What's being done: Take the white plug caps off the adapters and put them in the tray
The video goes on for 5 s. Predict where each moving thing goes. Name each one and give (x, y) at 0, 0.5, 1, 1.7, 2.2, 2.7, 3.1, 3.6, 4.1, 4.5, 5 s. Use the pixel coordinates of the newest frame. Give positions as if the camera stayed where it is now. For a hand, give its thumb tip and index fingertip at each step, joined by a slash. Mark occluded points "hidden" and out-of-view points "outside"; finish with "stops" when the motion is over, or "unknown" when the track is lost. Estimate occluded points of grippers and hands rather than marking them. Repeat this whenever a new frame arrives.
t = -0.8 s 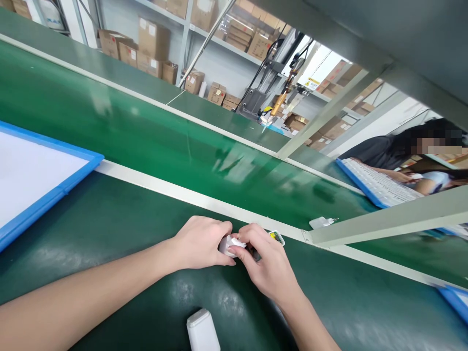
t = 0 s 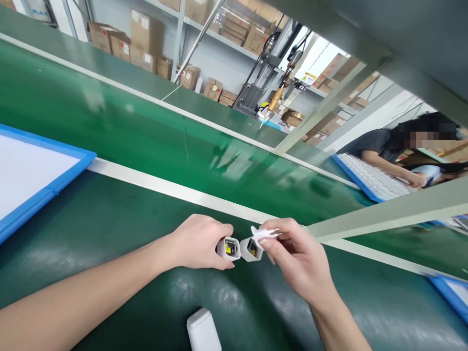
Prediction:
white adapter body: (230, 249) (223, 245) (220, 246) (220, 245) (219, 251) (185, 173) (180, 178) (259, 212) stops
white two-pin plug cap: (262, 235) (230, 242) (225, 243) (225, 244) (222, 251) (190, 171) (184, 172) (265, 209) stops
white adapter body: (203, 331) (203, 331) (203, 331) (203, 331) (203, 331) (203, 331) (218, 288) (222, 312) (229, 295) (229, 288) (228, 281)
white two-pin plug cap: hidden hidden hidden hidden hidden outside outside outside outside (230, 319) (234, 290)
left hand: (231, 265)/(218, 247) (230, 259)/(218, 246) (230, 258)/(217, 244) (228, 258)/(216, 243) (233, 265)/(221, 247) (200, 183)/(192, 180) (190, 175)/(179, 169) (207, 212)/(196, 215) (208, 327)/(221, 298) (216, 324)/(229, 287) (221, 300)/(225, 280)
right hand: (255, 235)/(255, 235) (241, 247)/(233, 247) (236, 251)/(226, 247) (246, 248)/(227, 257) (239, 247)/(233, 266) (219, 336)/(206, 298) (214, 308)/(203, 279) (210, 306)/(208, 309) outside (231, 331)/(229, 315) (236, 290)/(226, 281)

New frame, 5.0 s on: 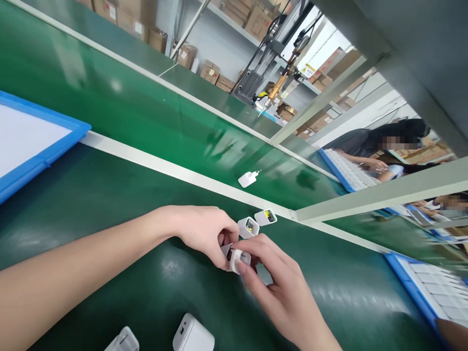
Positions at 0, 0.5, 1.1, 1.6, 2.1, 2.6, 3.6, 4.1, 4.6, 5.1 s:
white adapter body: (230, 254) (229, 259) (230, 260) (231, 262) (230, 262) (227, 262) (188, 146) (272, 189) stops
white two-pin plug cap: (240, 259) (240, 258) (240, 262) (242, 263) (241, 263) (235, 263) (192, 139) (279, 186) stops
white adapter body: (248, 228) (248, 228) (248, 228) (248, 228) (248, 228) (248, 228) (248, 228) (248, 228) (257, 249) (242, 252)
white two-pin plug cap: (124, 341) (124, 341) (124, 341) (124, 341) (124, 341) (124, 341) (124, 341) (271, 220) (274, 223) (265, 233)
left hand: (226, 269)/(228, 253) (230, 272)/(228, 252) (228, 273)/(225, 251) (228, 274)/(225, 252) (226, 273)/(224, 251) (227, 275)/(222, 252) (186, 156)/(179, 146) (238, 199)/(238, 196) (256, 266)/(261, 244) (237, 260)/(248, 255)
right hand: (242, 259)/(233, 252) (244, 265)/(244, 262) (239, 257)/(239, 255) (241, 258)/(242, 256) (237, 257)/(240, 262) (235, 255)/(243, 265) outside (276, 220)/(269, 209) (281, 223)/(273, 212) (271, 231)/(263, 224)

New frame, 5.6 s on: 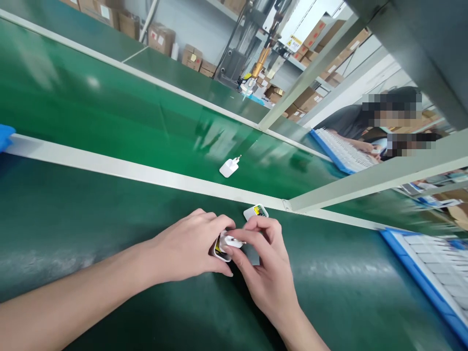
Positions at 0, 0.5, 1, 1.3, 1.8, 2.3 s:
white adapter body: (222, 249) (222, 247) (219, 248) (219, 248) (225, 255) (236, 248)
white two-pin plug cap: (232, 241) (233, 242) (230, 246) (229, 246) (231, 236) (233, 224)
left hand: (230, 274)/(231, 240) (226, 263)/(232, 241) (225, 263)/(231, 242) (224, 263)/(232, 245) (237, 266)/(235, 229) (248, 251)/(240, 220)
right hand: (233, 241)/(229, 237) (232, 244)/(228, 243) (231, 246)/(229, 247) (227, 246)/(228, 256) (238, 241)/(236, 226) (226, 258)/(236, 237)

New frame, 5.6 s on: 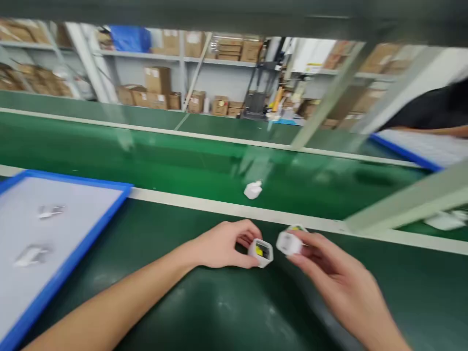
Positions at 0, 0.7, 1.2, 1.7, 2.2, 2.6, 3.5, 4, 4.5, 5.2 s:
white adapter body: (260, 253) (261, 265) (258, 261) (258, 261) (264, 263) (268, 263) (223, 180) (227, 187) stops
white two-pin plug cap: (289, 244) (270, 262) (266, 258) (267, 259) (267, 247) (269, 244) (225, 173) (228, 180) stops
white adapter body: (297, 231) (297, 231) (297, 231) (297, 231) (297, 231) (297, 231) (299, 238) (280, 292) (263, 279) (254, 284)
left hand: (262, 266)/(261, 243) (267, 278)/(266, 262) (264, 276)/(264, 261) (266, 276)/(262, 263) (268, 264)/(269, 257) (271, 267)/(264, 240) (227, 187)/(222, 179) (246, 225)/(242, 207) (282, 301)/(278, 264) (260, 301)/(254, 288)
right hand: (295, 256)/(287, 242) (271, 262)/(264, 263) (270, 263)/(262, 259) (267, 259)/(273, 269) (283, 263)/(284, 248) (261, 277)/(260, 253) (297, 238)/(304, 223) (254, 300)/(273, 280) (270, 292)/(267, 274) (261, 279)/(259, 267)

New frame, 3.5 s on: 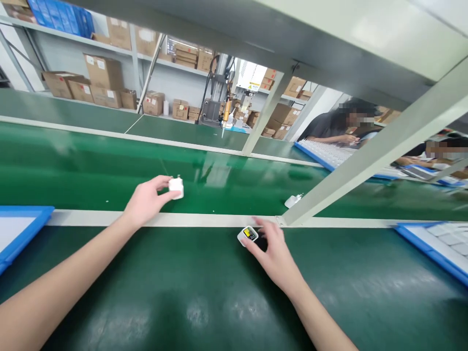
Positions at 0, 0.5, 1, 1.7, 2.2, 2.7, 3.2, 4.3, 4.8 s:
white adapter body: (175, 189) (177, 199) stops
white two-pin plug cap: (178, 181) (178, 191) stops
white adapter body: (248, 236) (231, 300) (215, 291) (208, 296) (211, 313) (219, 288) stops
left hand: (181, 196)/(177, 187) (198, 237)/(194, 217) (231, 311)/(228, 272) (214, 313)/(209, 300) (210, 342)/(221, 315) (208, 293)/(215, 272) (207, 293)/(215, 271) (210, 295)/(220, 276) (210, 284)/(218, 274)
right hand: (246, 237)/(251, 222) (205, 319)/(224, 289) (221, 303)/(218, 286) (214, 291)/(211, 278) (210, 342)/(192, 289) (216, 292)/(210, 275) (215, 290)/(208, 278) stops

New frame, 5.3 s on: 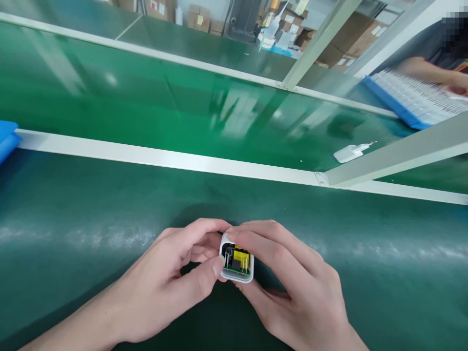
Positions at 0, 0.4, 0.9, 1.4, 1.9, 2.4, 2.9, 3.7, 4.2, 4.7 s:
white adapter body: (237, 258) (234, 260) (237, 259) (230, 262) (237, 249) (233, 247) (230, 245) (230, 248) (239, 245) (242, 247)
white two-pin plug cap: hidden hidden hidden hidden hidden hidden hidden (257, 288) (248, 243) (247, 243)
left hand: (227, 252)/(240, 234) (223, 252)/(238, 233) (226, 256)/(242, 238) (220, 268)/(237, 234) (219, 238)/(239, 228) (60, 126)/(98, 112) outside (251, 270)/(238, 254) (249, 251)/(238, 242) (244, 249)/(236, 243)

